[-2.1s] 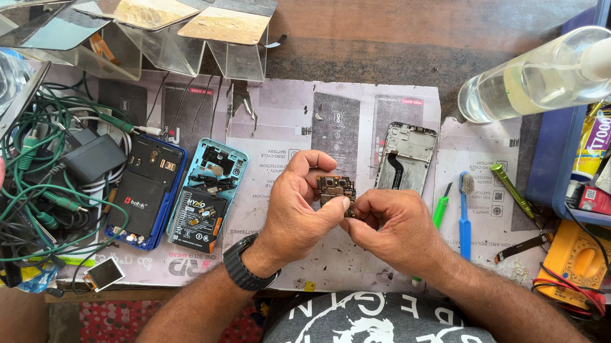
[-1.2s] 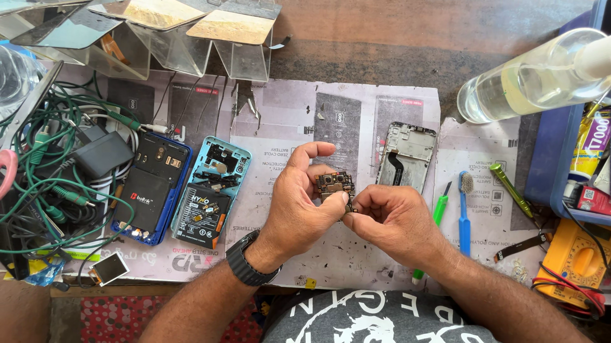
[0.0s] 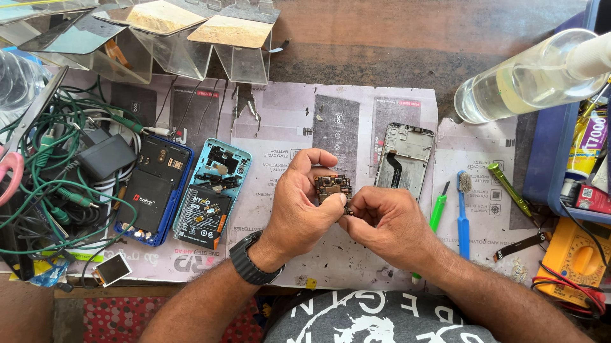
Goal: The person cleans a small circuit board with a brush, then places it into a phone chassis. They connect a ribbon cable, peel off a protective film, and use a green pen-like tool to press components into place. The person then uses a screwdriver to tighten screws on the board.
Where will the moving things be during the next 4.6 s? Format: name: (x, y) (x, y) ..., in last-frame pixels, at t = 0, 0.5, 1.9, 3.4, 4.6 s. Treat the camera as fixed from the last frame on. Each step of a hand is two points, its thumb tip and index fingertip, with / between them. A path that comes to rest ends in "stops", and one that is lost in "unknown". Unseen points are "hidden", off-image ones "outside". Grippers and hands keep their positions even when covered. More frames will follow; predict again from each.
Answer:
blue toothbrush: (463, 218) (463, 218) (467, 235) (394, 183) (395, 186)
left hand: (339, 198)/(334, 161) (342, 200)/(331, 157) (312, 166)/(361, 161) (332, 194)/(365, 183) (333, 197)/(362, 187)
right hand: (344, 223)/(355, 227) (348, 221)/(358, 225) (457, 230)/(477, 225) (405, 195)/(399, 185) (408, 196)/(404, 188)

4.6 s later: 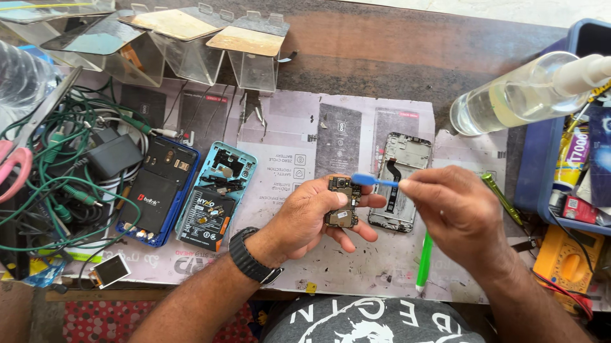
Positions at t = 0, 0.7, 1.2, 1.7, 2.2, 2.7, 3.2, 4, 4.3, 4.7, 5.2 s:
small phone circuit board: (342, 202) (345, 204) (345, 204) (345, 205) (346, 205) (341, 202) (341, 202) (337, 194) stops
blue toothbrush: (399, 186) (386, 184) (381, 188) (381, 185) (382, 185) (396, 188) (404, 202) (389, 221) (391, 220) (385, 218) (400, 237)
left hand: (339, 197)/(366, 189) (343, 197)/(369, 189) (346, 199)/(371, 192) (344, 199)/(372, 189) (345, 199)/(370, 189) (342, 197)/(368, 187) (342, 196)/(369, 190) (336, 188)/(359, 179) (335, 187)/(359, 177) (331, 181)/(356, 172) (321, 166)/(357, 173)
right hand: (411, 196)/(408, 187) (402, 196)/(394, 186) (399, 197)/(395, 186) (401, 199)/(396, 186) (395, 197)/(387, 187) (408, 199)/(404, 187) (412, 202)/(409, 194) (411, 228)/(401, 218) (417, 227)/(405, 216) (407, 224)/(400, 214) (388, 225)/(372, 215)

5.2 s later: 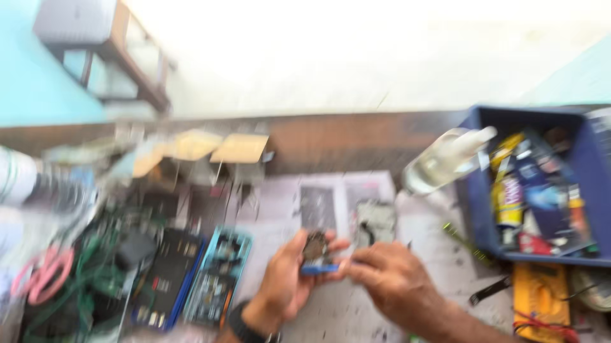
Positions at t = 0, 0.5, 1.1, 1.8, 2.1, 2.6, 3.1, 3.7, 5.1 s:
small phone circuit board: (316, 249) (312, 241) (303, 237) (313, 239) (310, 244) (320, 239) (347, 245) (362, 221) (391, 216)
blue toothbrush: (342, 268) (380, 257) (433, 281) (458, 254) (420, 289) stops
silver phone chassis with black ribbon cable: (375, 232) (375, 232) (375, 232) (375, 232) (375, 232) (337, 250) (333, 253) (337, 249) (343, 269)
left hand: (300, 228)/(333, 231) (307, 231)/(330, 230) (301, 237)/(314, 226) (312, 237)/(315, 224) (309, 241)/(312, 227) (309, 240)/(315, 226) (331, 247)/(331, 228) (358, 272)/(313, 215) (335, 265)/(345, 252)
right hand: (361, 273)/(344, 265) (388, 275)/(377, 260) (436, 288)/(434, 277) (391, 271)/(401, 255) (368, 271)/(380, 243) (345, 294)/(346, 269) (359, 257)/(353, 238) (377, 232)/(372, 218) (401, 231)/(397, 197)

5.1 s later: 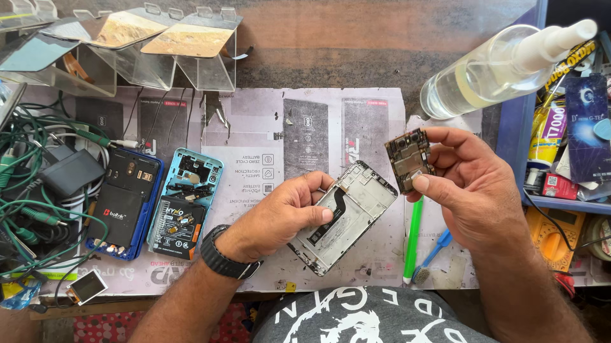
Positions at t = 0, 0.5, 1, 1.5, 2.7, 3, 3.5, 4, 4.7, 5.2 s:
small phone circuit board: (410, 160) (365, 181) (374, 168) (408, 156) (354, 180) (353, 179) (353, 179) (356, 177) (348, 179) (341, 183)
silver phone chassis with black ribbon cable: (342, 217) (336, 214) (337, 214) (338, 214) (336, 208) (336, 208) (336, 207) (339, 208) (337, 206) (330, 211)
left hand: (333, 213)/(346, 198) (328, 216)/(345, 193) (326, 215)/(345, 193) (328, 211)/(345, 196) (327, 212)/(343, 195) (329, 212)/(343, 194) (328, 211)/(344, 191) (330, 210)/(346, 186) (329, 195)/(339, 176) (324, 188)/(333, 177)
right hand: (419, 180)/(421, 135) (383, 195)/(374, 163) (389, 180)/(385, 149) (424, 168)/(430, 139) (373, 192)/(374, 172) (373, 192)/(374, 171) (370, 192)/(370, 170) (366, 188)/(368, 164) (363, 198)/(360, 159) (356, 200)/(352, 166)

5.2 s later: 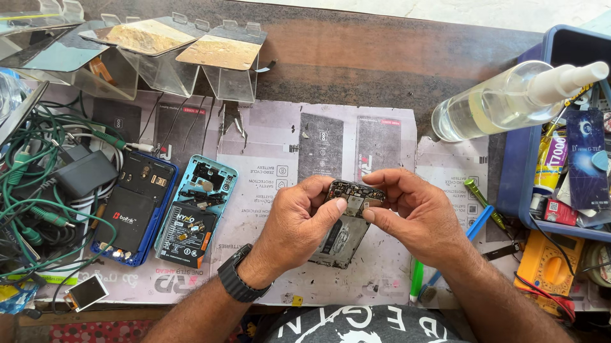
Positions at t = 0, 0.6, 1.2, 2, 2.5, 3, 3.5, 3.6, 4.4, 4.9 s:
small phone circuit board: (355, 199) (364, 213) (360, 223) (364, 210) (358, 209) (358, 212) (359, 218) (359, 219) (354, 204) (354, 211)
silver phone chassis with black ribbon cable: (344, 226) (356, 234) (355, 239) (353, 234) (352, 235) (351, 239) (351, 241) (352, 242) (347, 230) (346, 239)
left hand: (340, 203)/(348, 193) (350, 223)/(355, 208) (354, 232)/(357, 219) (350, 218)/(351, 205) (350, 219)/(352, 203) (353, 222)/(356, 207) (354, 227)/(355, 213) (355, 229)/(357, 215) (344, 214)/(347, 174) (343, 233)/(350, 183)
right hand: (369, 216)/(365, 183) (373, 222)/(365, 203) (379, 219)/(369, 215) (379, 231)/(388, 187) (369, 217)/(375, 199) (372, 214)/(371, 205) (376, 221)/(377, 204) (377, 222)/(378, 204) (364, 225)/(373, 192) (362, 231)/(369, 198)

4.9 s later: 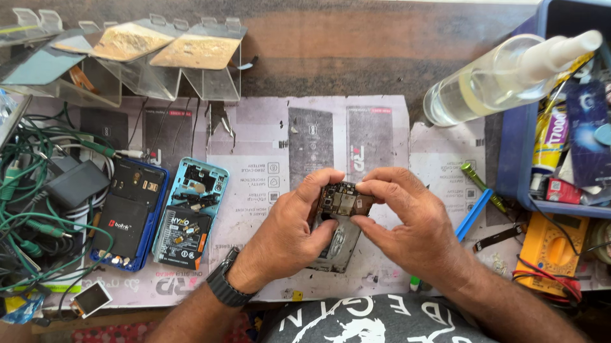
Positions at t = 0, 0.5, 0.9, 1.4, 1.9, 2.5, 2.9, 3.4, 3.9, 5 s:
small phone circuit board: (345, 201) (341, 198) (342, 198) (340, 197) (341, 198) (336, 200) (335, 201) (334, 204) (328, 211) (330, 218)
silver phone chassis with black ribbon cable: (337, 230) (339, 226) (338, 225) (338, 223) (336, 225) (335, 226) (335, 227) (334, 230) (331, 239) (326, 249)
left hand: (335, 223)/(339, 172) (332, 225)/(330, 176) (331, 224)/(330, 178) (331, 221)/(328, 179) (331, 223)/(329, 181) (331, 223)/(330, 179) (332, 224)/(334, 180) (333, 224)/(334, 183) (331, 231)/(332, 181) (327, 214)/(322, 190)
right hand: (354, 220)/(359, 187) (356, 216)/(358, 180) (359, 216)/(363, 179) (357, 216)/(364, 183) (356, 206)/(352, 180) (350, 204)/(343, 183) (350, 202)/(343, 181) (348, 206)/(340, 186) (342, 214)/(336, 198) (338, 232)/(338, 202)

